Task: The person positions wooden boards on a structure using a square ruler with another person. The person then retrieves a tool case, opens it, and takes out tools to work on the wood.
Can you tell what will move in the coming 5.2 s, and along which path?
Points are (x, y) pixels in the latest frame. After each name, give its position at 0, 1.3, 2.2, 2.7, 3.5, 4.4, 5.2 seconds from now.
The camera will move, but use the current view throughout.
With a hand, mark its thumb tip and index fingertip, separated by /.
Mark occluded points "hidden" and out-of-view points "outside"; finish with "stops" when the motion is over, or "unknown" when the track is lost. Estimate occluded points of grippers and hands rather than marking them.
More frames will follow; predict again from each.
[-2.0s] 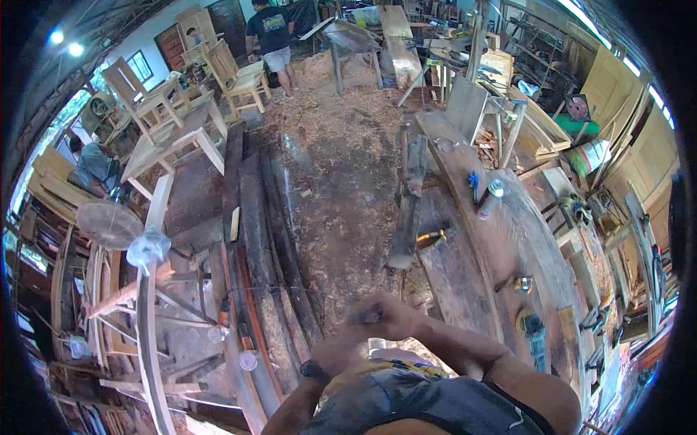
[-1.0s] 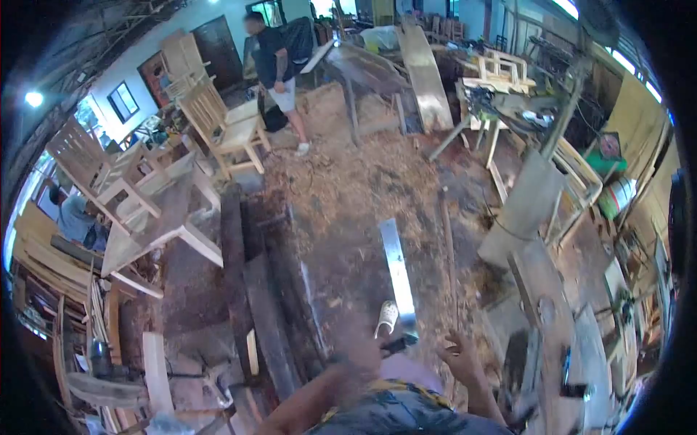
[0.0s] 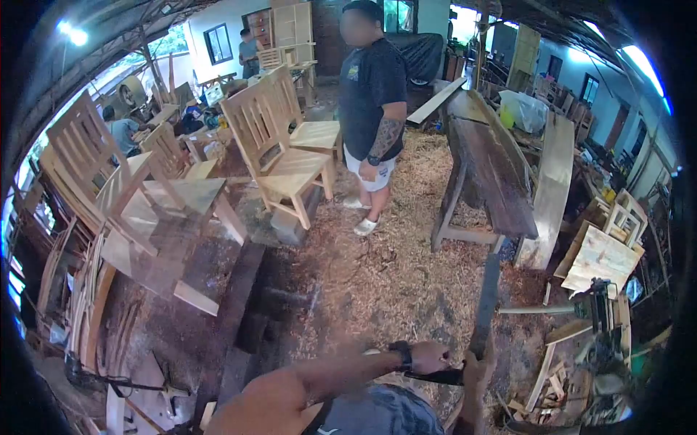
metal try square with black handle: (482, 321) (472, 146) (476, 137) (493, 163) (503, 218) (486, 156) (489, 154)
left hand: (449, 367)/(442, 358) (470, 148)/(467, 147) (473, 137)/(472, 136) (489, 165)/(487, 165) (501, 223)/(497, 225) (480, 155)/(477, 154) (485, 152)/(482, 150)
right hand: (470, 352)/(489, 331) (511, 216)/(522, 219) (501, 222)/(519, 228) (503, 213)/(518, 222) (497, 224)/(495, 223) (529, 221)/(538, 232) (527, 223)/(536, 231)

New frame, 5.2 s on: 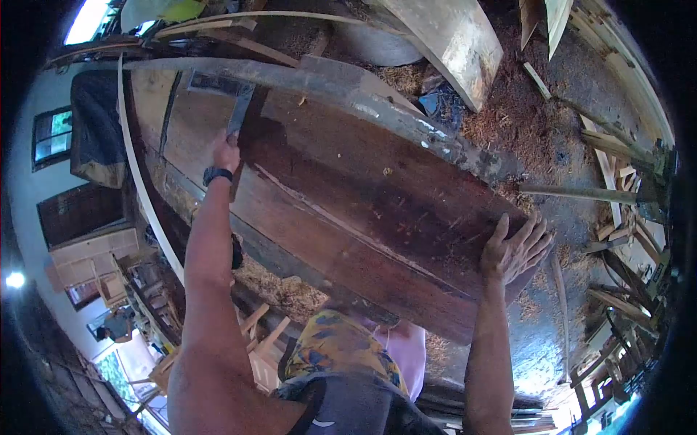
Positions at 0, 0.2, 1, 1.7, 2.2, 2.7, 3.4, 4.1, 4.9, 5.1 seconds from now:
metal try square with black handle: (237, 112) (240, 112) (247, 111) (159, 104) (162, 89) (163, 89) (173, 87) (164, 88) stops
left hand: (234, 130)/(227, 130) (237, 134)/(230, 137) (243, 132)/(238, 137) (157, 116)/(156, 116) (161, 101)/(159, 103) (161, 99)/(159, 101) (170, 99)/(169, 99) (162, 100)/(160, 101) stops
right hand: (507, 216)/(539, 211) (506, 217)/(538, 211) (506, 215)/(539, 212) (343, 181)/(381, 169) (339, 178)/(383, 167) (340, 179)/(378, 164) (279, 138)/(290, 108) (185, 75)/(199, 61) stops

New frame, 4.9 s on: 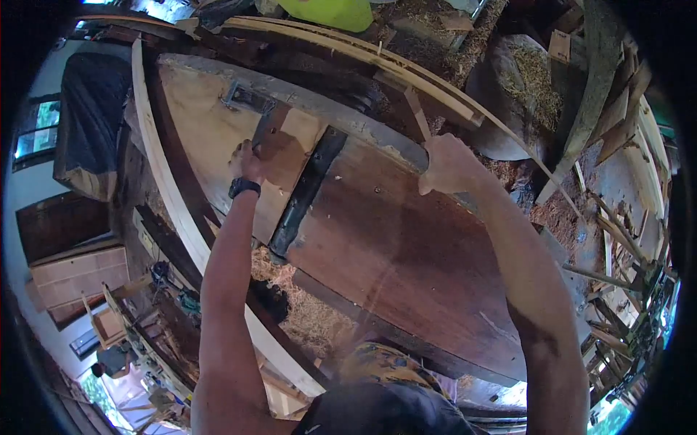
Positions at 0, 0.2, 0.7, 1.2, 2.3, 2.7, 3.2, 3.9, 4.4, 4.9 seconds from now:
metal try square with black handle: (261, 126) (262, 126) (261, 142) (314, 331) (463, 318) (325, 338) (222, 215) (187, 134) (190, 102) (190, 102)
long pale wooden plank: (181, 217) (181, 217) (181, 217) (181, 217) (280, 320) (159, 146) stops
left hand: (260, 146)/(252, 147) (261, 146)/(252, 147) (256, 161)/(253, 160) (331, 357)/(333, 347) (337, 382)/(337, 373) (218, 357)/(217, 353) (146, 293)/(145, 285) (125, 173)/(129, 164) (137, 93)/(142, 84) (159, 62)/(163, 55)
right hand: (429, 189)/(437, 167) (430, 187)/(436, 167) (424, 189)/(434, 152) (357, 317)/(370, 279) (433, 348)/(443, 346) (304, 367)/(316, 363) (208, 247)/(222, 241) (173, 114)/(175, 100) (188, 66)/(202, 43) (187, 67)/(193, 40)

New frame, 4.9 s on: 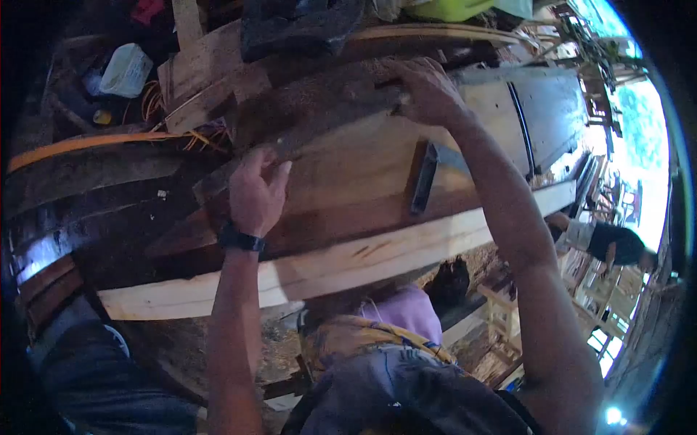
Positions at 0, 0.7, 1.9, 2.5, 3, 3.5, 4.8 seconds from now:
left hand: (285, 164)/(270, 152) (330, 101)/(324, 92) (414, 90)/(417, 87) (409, 87)/(415, 83) (402, 88)/(395, 84) (353, 104)/(352, 99) (389, 68)/(381, 70)
right hand: (397, 107)/(386, 61) (399, 104)/(396, 86) stops

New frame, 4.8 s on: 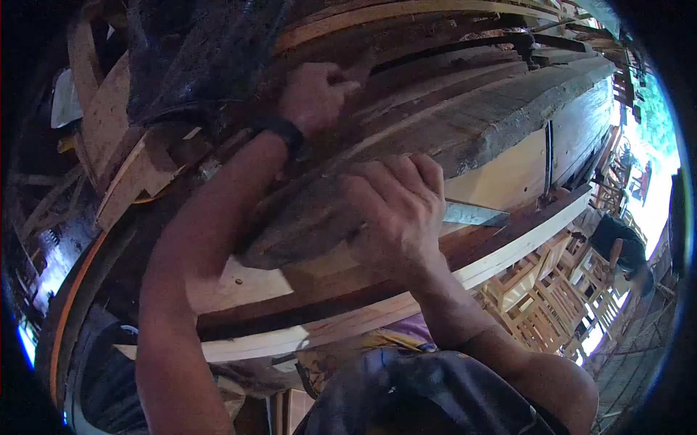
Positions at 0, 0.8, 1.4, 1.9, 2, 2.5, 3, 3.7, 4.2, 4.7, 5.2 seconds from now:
metal try square with black handle: (462, 213) (462, 213) (450, 223) (449, 216) (456, 215) (470, 218) (527, 120) (521, 126) stops
left hand: (358, 87)/(344, 85) (371, 127)/(353, 118) (327, 111)/(301, 91) (409, 257)/(382, 242) (416, 252)/(392, 241) (485, 237)/(468, 221) (321, 307)/(301, 299) (316, 320)/(306, 313) (322, 311)/(313, 301) (375, 232)/(368, 167) (393, 191)/(404, 142)
right hand: (358, 215)/(352, 188) (363, 215)/(353, 181) (436, 244)/(445, 221) (424, 247)/(422, 239) (428, 255)/(424, 245) (482, 205)/(482, 196) (520, 155)/(520, 149) (521, 157)/(522, 148) (517, 156)/(518, 150) stops

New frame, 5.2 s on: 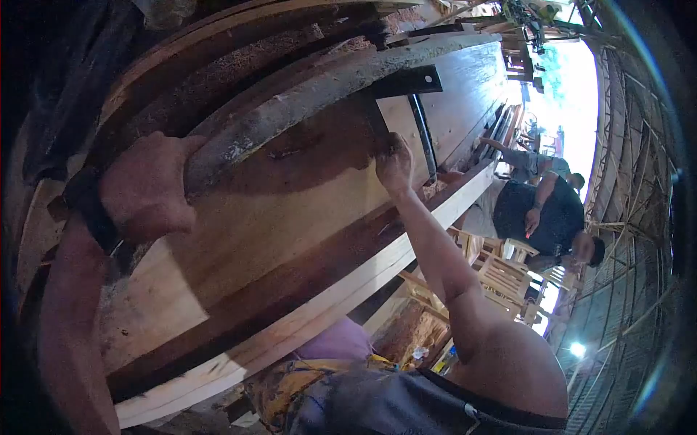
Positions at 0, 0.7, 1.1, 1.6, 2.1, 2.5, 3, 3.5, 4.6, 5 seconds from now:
metal try square with black handle: (377, 113) (375, 113) (373, 113) (375, 110) (374, 105) (365, 121) (375, 152) stops
left hand: (186, 218)/(203, 163) (178, 222)/(197, 162) (168, 229)/(190, 164) (166, 232)/(175, 175) (181, 255)/(181, 184) (182, 235)/(189, 164) (121, 296)/(94, 256) (124, 295)/(104, 269) (122, 295)/(105, 262) (124, 294)/(103, 259)
right hand: (381, 145)/(383, 141) (383, 142)/(382, 139) (380, 145)/(383, 135) (373, 146)/(379, 132) (376, 145)/(381, 130) (378, 147)/(378, 138) (390, 137)/(394, 130) (196, 140)/(195, 135) (171, 166)/(168, 157) (178, 144)/(179, 129)

